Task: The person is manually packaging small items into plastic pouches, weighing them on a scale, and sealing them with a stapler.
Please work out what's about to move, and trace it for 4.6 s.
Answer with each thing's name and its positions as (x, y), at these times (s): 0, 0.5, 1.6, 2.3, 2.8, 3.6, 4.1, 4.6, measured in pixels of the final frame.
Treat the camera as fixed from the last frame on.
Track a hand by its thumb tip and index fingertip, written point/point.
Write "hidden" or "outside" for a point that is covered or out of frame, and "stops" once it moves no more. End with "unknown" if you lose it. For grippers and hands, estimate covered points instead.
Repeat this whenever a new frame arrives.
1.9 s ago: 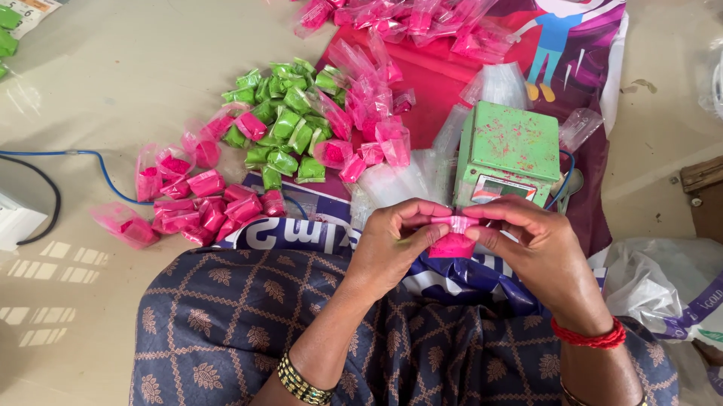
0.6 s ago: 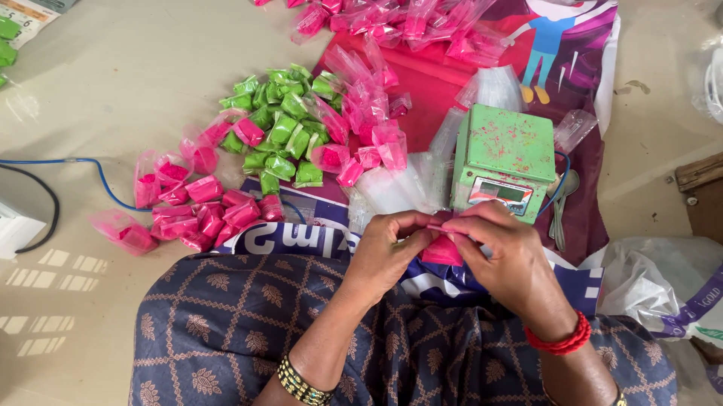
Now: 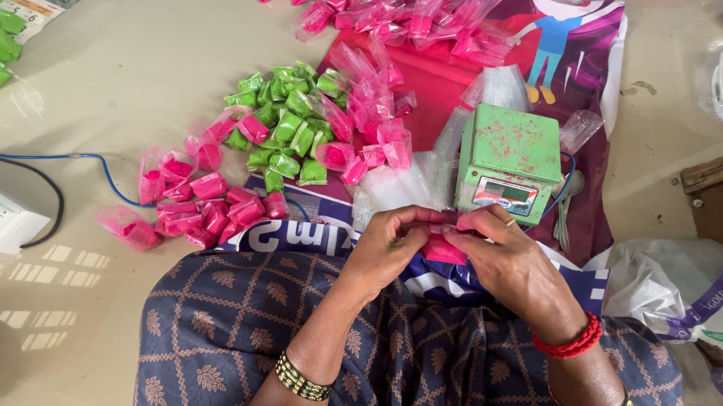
pink powder pouch with folded top: (445, 245) (444, 234) (481, 242) (466, 241) (450, 244) (453, 260) (444, 249) (443, 250)
left hand: (428, 231)/(447, 219) (430, 230)/(438, 212) (465, 280)/(456, 275) (450, 249)/(449, 233) (435, 237)/(436, 231) (442, 246)/(438, 239) (433, 236)/(428, 223) (439, 241)/(438, 232)
right hand: (469, 252)/(444, 231) (468, 240)/(462, 211) (504, 255)/(507, 261) (490, 247)/(494, 228) (476, 248)/(473, 216) (474, 250)/(471, 236) (466, 246)/(457, 234) (459, 246)/(458, 235)

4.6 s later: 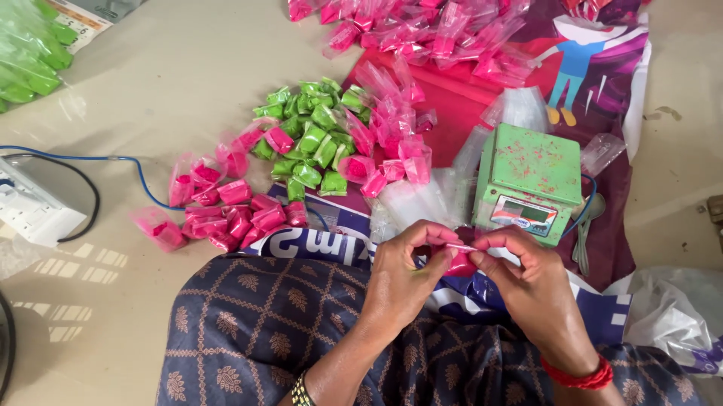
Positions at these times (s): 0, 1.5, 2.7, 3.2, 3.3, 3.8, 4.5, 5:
pink powder pouch with folded top: (459, 259) (463, 252) (495, 252) (428, 219) (427, 221) (395, 208) (447, 232) (456, 239)
blue stapler: hidden hidden hidden hidden hidden (446, 241) (497, 291) (495, 293)
left hand: (455, 251)/(454, 241) (455, 253)/(454, 231) (482, 295)/(487, 284) (416, 228)/(416, 220) (416, 228)/(414, 218) (370, 207)/(371, 198) (437, 256)/(439, 242) (444, 275)/(455, 256)
right hand: (475, 257)/(474, 246) (485, 251)/(482, 242) (514, 267)/(545, 246) (485, 223)/(485, 213) (450, 252)/(452, 240) (436, 256)/(450, 231) (505, 257)/(470, 270) (495, 259)/(469, 274)

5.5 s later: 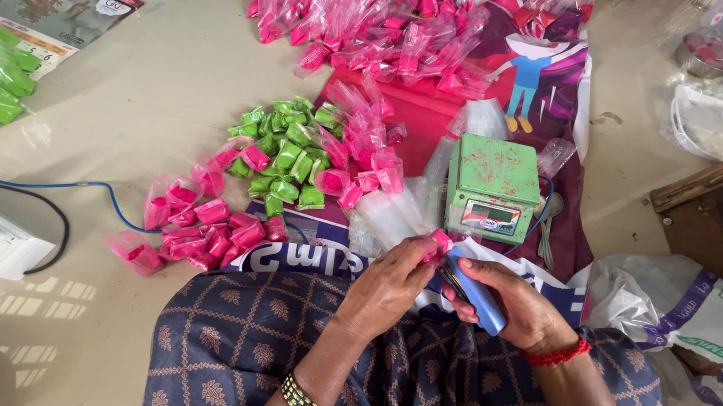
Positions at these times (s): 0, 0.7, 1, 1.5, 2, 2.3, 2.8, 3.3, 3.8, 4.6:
pink powder pouch with folded top: (437, 244) (441, 246) (439, 245) (418, 234) (398, 235) (396, 245) (250, 239) stops
blue stapler: (473, 290) (476, 296) (470, 296) (463, 292) (445, 278) (436, 270) (423, 260) (423, 260) (423, 260) hidden
open clear pouch of pink powder: (332, 182) (332, 182) (332, 182) (332, 182) (332, 182) (332, 182) (332, 182) (347, 178) (394, 232) (434, 250)
left hand: (421, 280)/(431, 263) (432, 278)/(433, 267) (429, 279)/(431, 269) (407, 246)/(405, 241) (377, 237)/(369, 235) (383, 240)/(377, 234) (268, 187)/(272, 185) (332, 189)/(333, 189) (386, 222)/(389, 226) (398, 231)/(385, 202)
right hand: (468, 262)/(451, 271) (467, 265)/(452, 272) (463, 262)/(447, 276) (447, 279)/(446, 274) (425, 267)/(444, 247) (424, 267)/(436, 251) (423, 264)/(428, 249) (421, 260)/(423, 244) (424, 247)/(421, 210) (439, 241)/(443, 234)

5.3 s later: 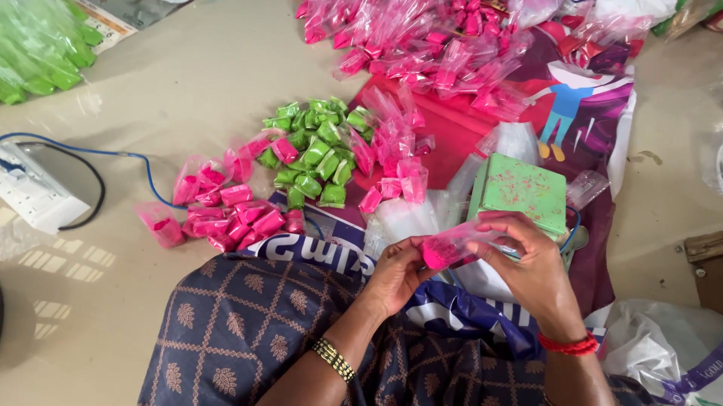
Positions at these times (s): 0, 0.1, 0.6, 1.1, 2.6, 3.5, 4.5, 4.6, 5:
open clear pouch of pink powder: (452, 247) (453, 248) (450, 247) (459, 266) (470, 240) (463, 247) (465, 255) (468, 257) (476, 259)
left hand: (422, 250)/(433, 241) (426, 248)/(435, 243) (430, 252)/(438, 247) (434, 269)/(445, 260) (441, 258)/(457, 240) (436, 254)/(444, 248) (453, 265)/(439, 247) (458, 268)/(446, 253) (462, 272)/(455, 247)
right hand: (473, 247)/(479, 230) (467, 255)/(475, 233) (465, 263)/(478, 243) (468, 256)/(464, 248) (485, 236)/(489, 228) (475, 259)/(475, 246) (501, 255)/(502, 243) (502, 253)/(500, 243) (495, 252)/(489, 241)

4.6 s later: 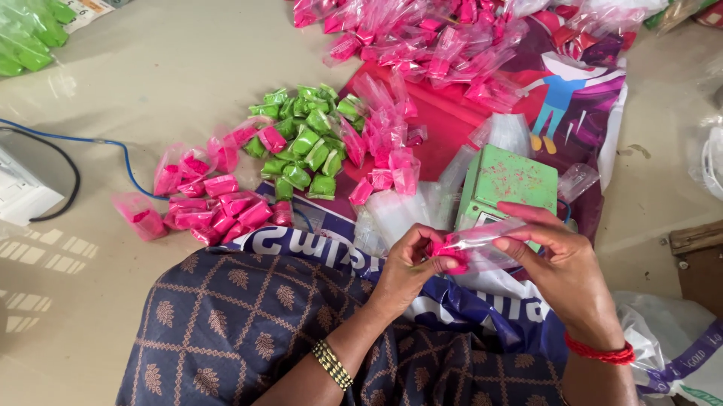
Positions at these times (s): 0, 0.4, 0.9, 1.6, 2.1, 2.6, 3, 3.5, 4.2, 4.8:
open clear pouch of pink powder: (465, 248) (474, 250) (416, 233) (412, 246) (412, 250) (410, 250) (411, 248) (412, 246) (411, 247) (428, 243)
left hand: (455, 260)/(442, 244) (459, 264)/(451, 238) (405, 231)/(407, 230) (400, 252)/(398, 237) (401, 253)/(407, 245) (400, 252)/(403, 245) (394, 247)/(402, 241) (400, 248)/(405, 237) (394, 245)/(402, 240) (436, 259)/(436, 246)
right hand: (500, 244)/(499, 234) (494, 243)/(488, 233) (438, 226)/(440, 211) (422, 252)/(424, 242) (422, 252)/(418, 246) (423, 248)/(416, 242) (419, 249)/(420, 243) (421, 247)/(420, 246) (417, 247)/(421, 247) (464, 247)/(479, 216)

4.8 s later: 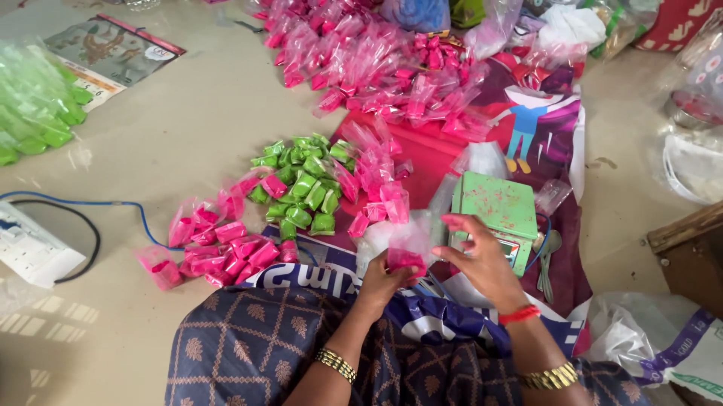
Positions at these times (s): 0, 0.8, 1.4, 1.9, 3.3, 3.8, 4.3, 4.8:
open clear pouch of pink powder: (407, 254) (428, 264) (443, 273) (437, 265) (438, 267) (439, 274) (440, 277) (448, 275)
left hand: (415, 267)/(415, 256) (433, 284)/(420, 263) (441, 278)/(430, 258) (430, 271)/(428, 261) (423, 267)/(431, 264) (426, 270)/(436, 261) (428, 272)/(438, 266) (436, 272)/(436, 268)
right hand: (434, 250)/(443, 221) (442, 255)/(444, 248) (446, 255)/(443, 248) (444, 254)/(437, 249) (451, 266)/(448, 260) (451, 285)/(440, 252) (459, 281)/(456, 269) (461, 263)/(460, 253)

